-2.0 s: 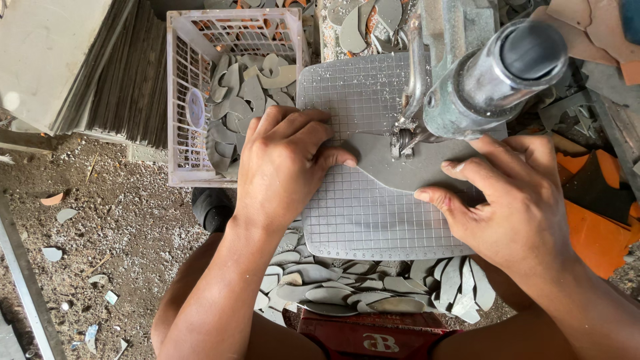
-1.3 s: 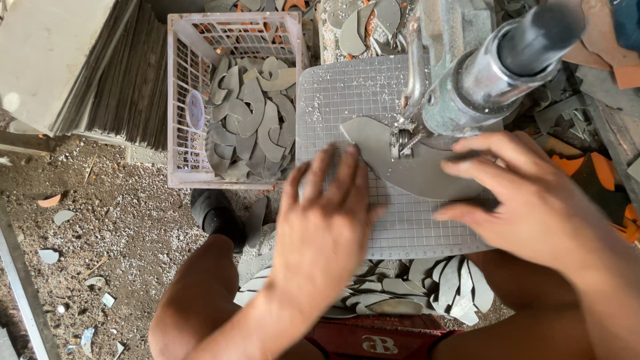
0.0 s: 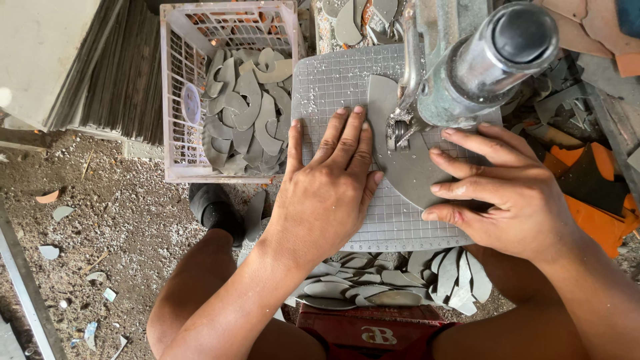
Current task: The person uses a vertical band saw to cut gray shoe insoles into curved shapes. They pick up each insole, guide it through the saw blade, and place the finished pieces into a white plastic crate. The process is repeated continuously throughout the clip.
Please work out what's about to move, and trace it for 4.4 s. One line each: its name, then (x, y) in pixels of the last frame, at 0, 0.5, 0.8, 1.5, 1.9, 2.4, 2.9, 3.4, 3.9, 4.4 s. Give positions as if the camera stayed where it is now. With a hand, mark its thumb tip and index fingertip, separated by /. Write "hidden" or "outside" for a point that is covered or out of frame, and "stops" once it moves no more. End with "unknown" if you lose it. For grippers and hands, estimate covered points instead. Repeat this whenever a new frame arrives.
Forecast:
gray curved insole piece: (408, 165) (409, 162) (402, 158) (401, 158) (399, 153) (398, 150) (396, 142) (392, 136) (390, 125) (388, 114)
left hand: (377, 174)/(363, 128) (375, 160)/(368, 114) (369, 145)/(369, 104) (418, 200)/(375, 181) (409, 193)/(369, 172) (397, 188)/(366, 152) (395, 179)/(367, 145) (387, 170)/(366, 131) (382, 160)/(371, 124) (379, 152)/(371, 116)
right hand: (428, 221)/(439, 194) (417, 214)/(431, 189) (397, 212)/(418, 183) (428, 188)/(427, 139) (421, 185)/(430, 136) (415, 179)/(433, 136) (411, 172)/(435, 131) (406, 169)/(434, 131) (408, 162)/(436, 131) (423, 143)/(432, 131)

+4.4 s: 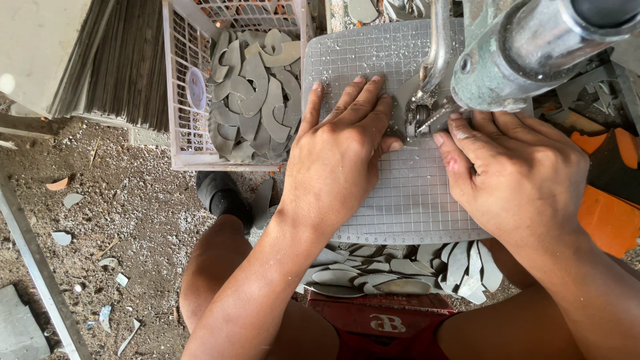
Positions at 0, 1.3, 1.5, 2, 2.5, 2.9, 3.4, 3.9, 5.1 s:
gray curved insole piece: (402, 100) (394, 52) (373, 27) (270, 91) stops
gray curved insole piece: hidden hidden hidden hidden hidden (458, 321) (423, 169) (404, 149) (429, 146)
left hand: (396, 140)/(388, 101) (386, 95)/(372, 78) (321, 66)/(299, 56) (187, 87)/(177, 108) (175, 127)/(167, 127) (204, 116)/(195, 119) (386, 227)/(380, 199) (384, 177)/(362, 133) (409, 176)/(385, 132)
right hand: (445, 130)/(455, 117) (434, 132)/(447, 128) (479, 129)/(491, 111) (393, 213)/(393, 205) (359, 218)/(361, 209) (474, 324)/(437, 301) (450, 227)/(428, 190) (459, 201)/(462, 177) (491, 159)/(484, 147)

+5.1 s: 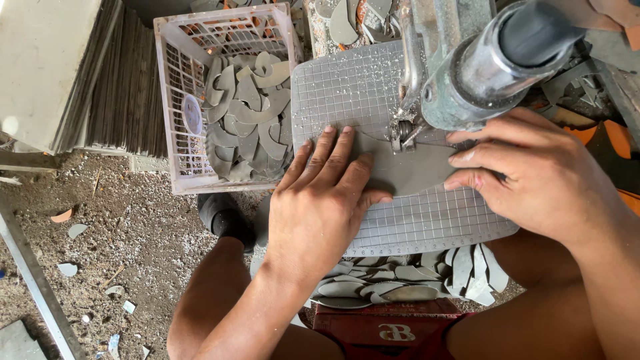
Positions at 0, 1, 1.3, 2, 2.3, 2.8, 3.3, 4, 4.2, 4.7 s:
gray curved insole piece: (405, 167) (415, 158) (418, 155) (389, 166) (390, 165) (393, 162) (396, 152) (393, 144) (392, 140) (385, 123)
left hand: (388, 199)/(361, 157) (404, 185)/(376, 153) (413, 182)/(382, 160) (351, 205)/(348, 183) (360, 209)/(351, 185) (378, 215)/(363, 191) (401, 220)/(378, 195) (430, 210)/(399, 190) (435, 208)/(404, 188) (419, 215)/(397, 172)
right hand: (467, 175)/(459, 165) (460, 141)/(464, 114) (453, 115)/(455, 100) (426, 179)/(442, 147) (431, 163)/(442, 132) (430, 145)/(438, 127) (430, 132)/(432, 119) (435, 128)/(443, 107) (439, 127)/(440, 99) (417, 182)/(434, 153)

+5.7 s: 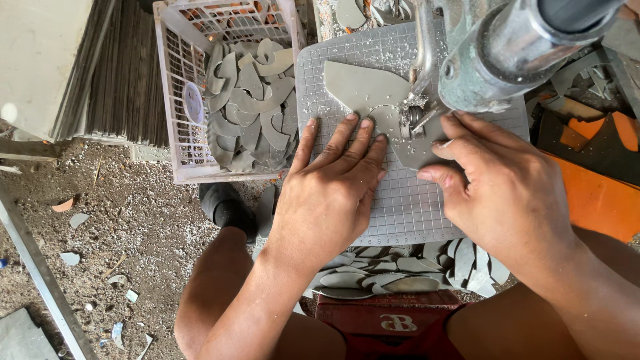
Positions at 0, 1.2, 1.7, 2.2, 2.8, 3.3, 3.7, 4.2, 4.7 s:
gray curved insole piece: (382, 102) (371, 92) (362, 85) (353, 79) (212, 62) (265, 127) stops
small gray crescent offcut: hidden hidden hidden (378, 104) (386, 93) stops
gray curved insole piece: hidden hidden hidden hidden hidden hidden (352, 219) (382, 268) (395, 178)
left hand: (375, 176)/(380, 140) (370, 172)/(375, 137) (363, 170)/(370, 133) (361, 167)/(368, 126) (208, 97)/(123, 57) (212, 146)/(186, 132) (234, 167)/(208, 159) (369, 286)/(378, 223) (357, 198)/(356, 164)
right hand: (431, 168)/(444, 153) (450, 131)/(443, 121) (442, 123)/(437, 108) (451, 108)/(435, 88) (460, 110)/(469, 67) (344, 213)/(358, 198) (357, 200)/(360, 195) (392, 283)/(393, 249) (465, 203)/(453, 163)

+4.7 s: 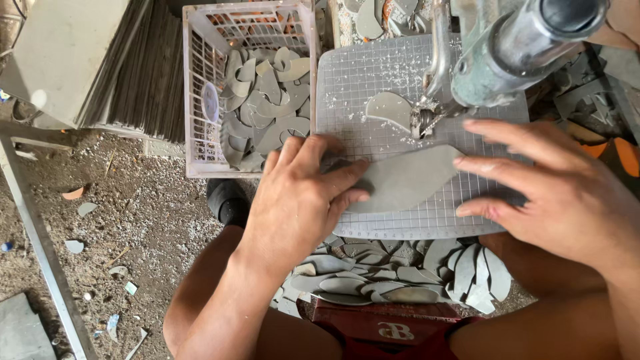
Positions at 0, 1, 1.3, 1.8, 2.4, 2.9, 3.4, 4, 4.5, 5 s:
gray curved insole piece: (402, 180) (397, 152) (397, 151) (402, 154) (415, 156) (425, 154) (431, 150) (438, 147) (441, 144) (412, 158)
left hand: (364, 196)/(365, 163) (367, 166)/(370, 129) (365, 156)/(371, 121) (371, 165)/(369, 128) (387, 179)/(374, 139) (402, 188)/(382, 145) (415, 183)/(391, 151) (428, 173)/(403, 147) (433, 182)/(410, 144) (372, 198)/(375, 177)
right hand: (469, 210)/(460, 170) (437, 215)/(435, 189) (440, 207)/(436, 182) (457, 193)/(446, 174) (484, 166)/(474, 160) (479, 151)/(487, 128) (479, 131)/(492, 102) (507, 77)/(517, 85) (494, 80)/(499, 73) (439, 194)/(453, 152)

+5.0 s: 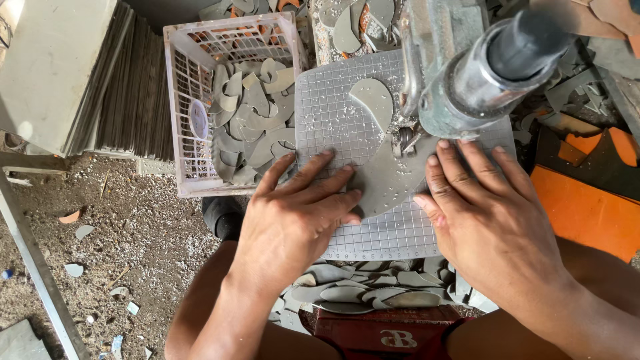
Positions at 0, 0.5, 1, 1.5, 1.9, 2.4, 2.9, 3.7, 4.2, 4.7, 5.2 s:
gray curved insole piece: (392, 175) (397, 170) (394, 159) (394, 151) (398, 150) (395, 144) (389, 138) (391, 136) (379, 126) (376, 122) (371, 119)
left hand: (355, 217)/(356, 196) (374, 222)/(366, 205) (382, 221)/(365, 212) (387, 215)/(367, 213) (404, 219)/(382, 210) (419, 215)/(393, 202) (435, 209)/(403, 203) (391, 204)/(376, 170) (373, 197)/(370, 157) (375, 197)/(369, 155) (379, 199)/(366, 152)
right hand: (422, 208)/(434, 165) (426, 187)/(436, 148) (452, 110)/(446, 95) (432, 123)/(425, 88) (436, 196)/(437, 159) (434, 193)/(434, 154) (441, 180)/(435, 150) (419, 210)/(440, 170) (421, 196)/(437, 162) (429, 183)/(437, 153) (431, 174)/(433, 151)

